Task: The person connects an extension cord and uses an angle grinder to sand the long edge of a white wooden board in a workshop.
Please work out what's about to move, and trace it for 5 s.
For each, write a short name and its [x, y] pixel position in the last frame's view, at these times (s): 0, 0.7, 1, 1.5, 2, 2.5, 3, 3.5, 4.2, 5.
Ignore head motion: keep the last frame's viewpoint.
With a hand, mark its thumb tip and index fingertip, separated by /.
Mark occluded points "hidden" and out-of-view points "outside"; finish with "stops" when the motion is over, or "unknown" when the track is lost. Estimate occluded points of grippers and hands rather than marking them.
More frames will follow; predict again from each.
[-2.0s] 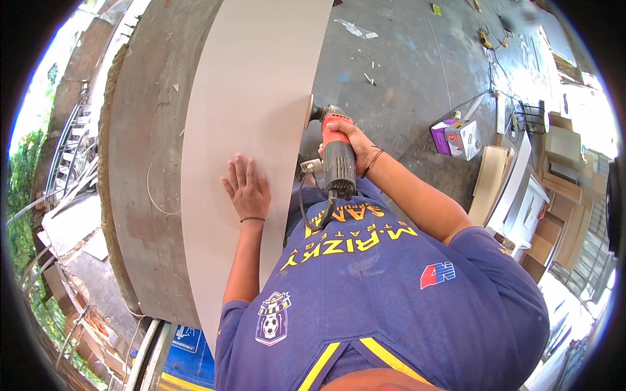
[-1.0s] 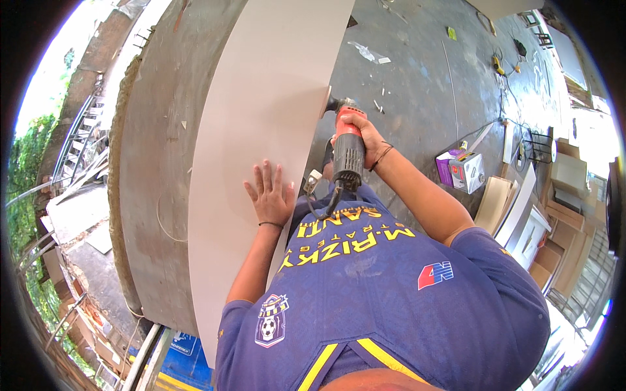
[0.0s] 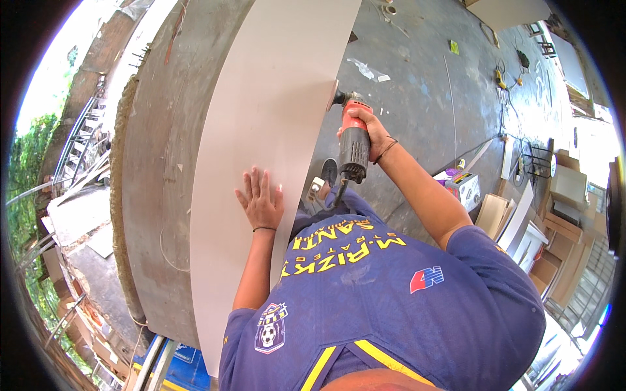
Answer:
red and black angle grinder: [354, 130] [370, 102] [387, 127] [411, 145] [376, 152] [350, 163] [352, 156] [357, 132] [368, 97] [378, 60]
left hand: [277, 189]/[265, 172] [284, 193]/[261, 174] [300, 180]/[282, 157] [318, 103]/[310, 99] [271, 120]/[266, 107] [274, 119]/[268, 104] [276, 119]/[270, 103] [275, 122]/[270, 105] [299, 102]/[290, 84] unknown
right hand: [351, 111]/[344, 122] [371, 84]/[360, 93] [391, 108]/[375, 116] [418, 128]/[402, 132] [378, 130]/[364, 143] [347, 140]/[338, 155] [348, 134]/[340, 147] [354, 111]/[347, 125] [364, 77]/[356, 92] [374, 43]/[367, 55]

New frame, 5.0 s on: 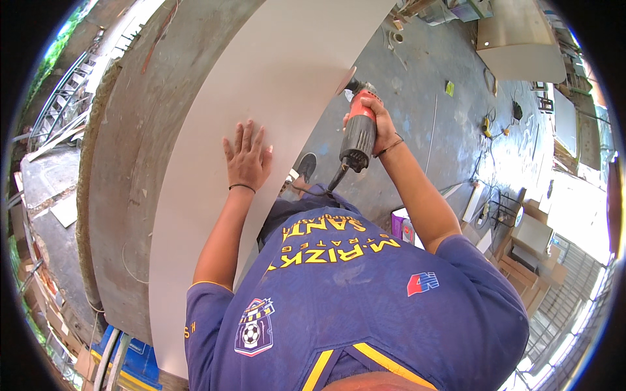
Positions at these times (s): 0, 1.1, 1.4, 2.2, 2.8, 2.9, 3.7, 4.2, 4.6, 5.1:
red and black angle grinder: [362, 118] [372, 138] [364, 131] [362, 124] [364, 116] [364, 115] [369, 109] [377, 96] [386, 81] [394, 64]
right hand: [364, 100]/[352, 107] [380, 119]/[363, 128] [369, 110]/[354, 122] [364, 103]/[351, 116] [365, 96]/[353, 108] [366, 95]/[353, 107] [372, 87]/[357, 99] [379, 77]/[365, 87] [388, 61]/[374, 73] [397, 47]/[383, 59]

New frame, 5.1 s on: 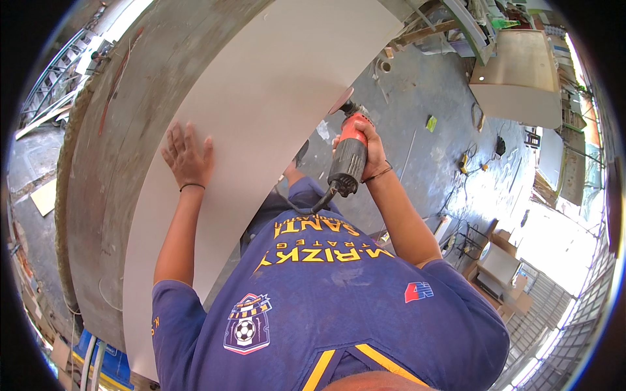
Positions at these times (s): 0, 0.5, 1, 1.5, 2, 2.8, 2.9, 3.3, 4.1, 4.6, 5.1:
red and black angle grinder: [352, 142] [363, 126] [370, 116] [381, 102] [387, 90] [399, 73] [400, 71] [404, 65] [407, 58] [418, 105] [440, 136]
left hand: [208, 139]/[190, 123] [207, 142]/[189, 125] [205, 144]/[188, 127] [203, 145]/[186, 129] [201, 148]/[184, 130] [199, 150]/[182, 132] [199, 150]/[182, 132] [198, 151]/[181, 133] [195, 152]/[178, 135] [211, 134]/[186, 122] [375, 43]/[376, 26]
right hand: [359, 123]/[342, 132] [370, 107]/[351, 118] [377, 99]/[361, 106] [387, 84]/[370, 93] [395, 73]/[378, 82] [406, 58]/[389, 68] [407, 56]/[390, 65] [410, 51]/[394, 60] [414, 43]/[399, 50] [430, 92]/[413, 93] [451, 131]/[438, 128]

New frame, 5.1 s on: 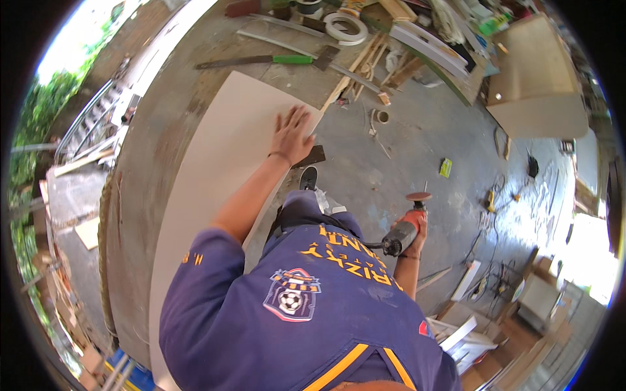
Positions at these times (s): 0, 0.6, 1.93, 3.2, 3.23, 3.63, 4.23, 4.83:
red and black angle grinder: [408, 225] [449, 203] [450, 156] [453, 187] [452, 189] [448, 204] [443, 204] [441, 200]
long white wooden board: [208, 200] [200, 222] [230, 248] [269, 243] stops
left hand: [310, 139]/[307, 117] [327, 124]/[322, 121] [320, 198]/[322, 186] [355, 230]/[357, 220] stops
right hand: [422, 217]/[408, 213] [460, 196]/[449, 193] [452, 140]/[445, 148] [449, 181]/[445, 186] [448, 184]/[444, 188] [441, 201]/[439, 203] [437, 204]/[434, 205] [433, 198]/[431, 201]

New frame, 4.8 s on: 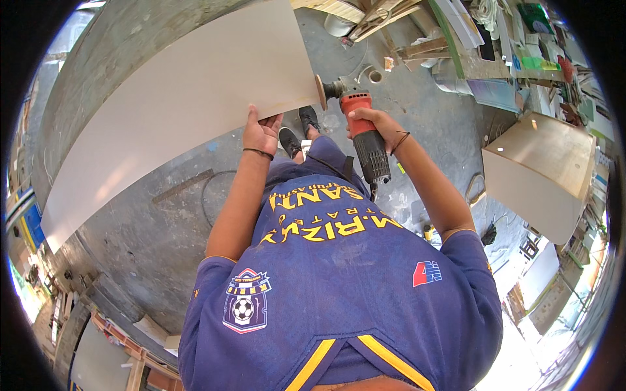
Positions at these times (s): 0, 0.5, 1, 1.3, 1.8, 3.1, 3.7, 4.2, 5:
red and black angle grinder: [363, 125] [361, 120] [360, 113] [359, 105] [355, 94] [347, 69] [344, 57] [340, 45] [336, 32]
long white wooden board: [184, 101] [183, 99] [180, 101] [180, 100] [180, 98] [178, 97] [175, 100] [172, 101] [168, 103]
right hand: [352, 113]/[351, 123] [351, 109]/[350, 118] [349, 100]/[349, 111] [347, 92]/[347, 103] [344, 81]/[344, 92] [335, 58]/[336, 70] [332, 45]/[332, 59] [329, 34]/[329, 46] [325, 21]/[326, 32]

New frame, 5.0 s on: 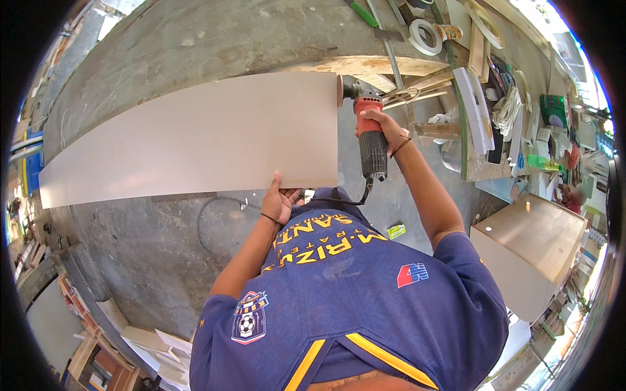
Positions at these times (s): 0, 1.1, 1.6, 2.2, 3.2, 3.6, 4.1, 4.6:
red and black angle grinder: [370, 125] [369, 115] [369, 130] [368, 156] [363, 199] [362, 210] [363, 218] [395, 230]
long white wooden board: [202, 140] [200, 140] [207, 137] [212, 136] [213, 136] [214, 139] [211, 138] [202, 115]
left hand: [277, 173]/[289, 172] [275, 174]/[288, 173] [276, 173]/[287, 172] [274, 172]/[286, 169] [273, 167]/[283, 164] [273, 166]/[283, 162] [272, 164]/[282, 160] [263, 133]/[275, 129]
right hand: [364, 113]/[361, 121] [364, 102]/[361, 110] [363, 117]/[360, 125] [362, 144]/[358, 151] [359, 192]/[355, 195] [358, 203]/[354, 204] [360, 211]/[356, 212] [402, 224]/[392, 222]

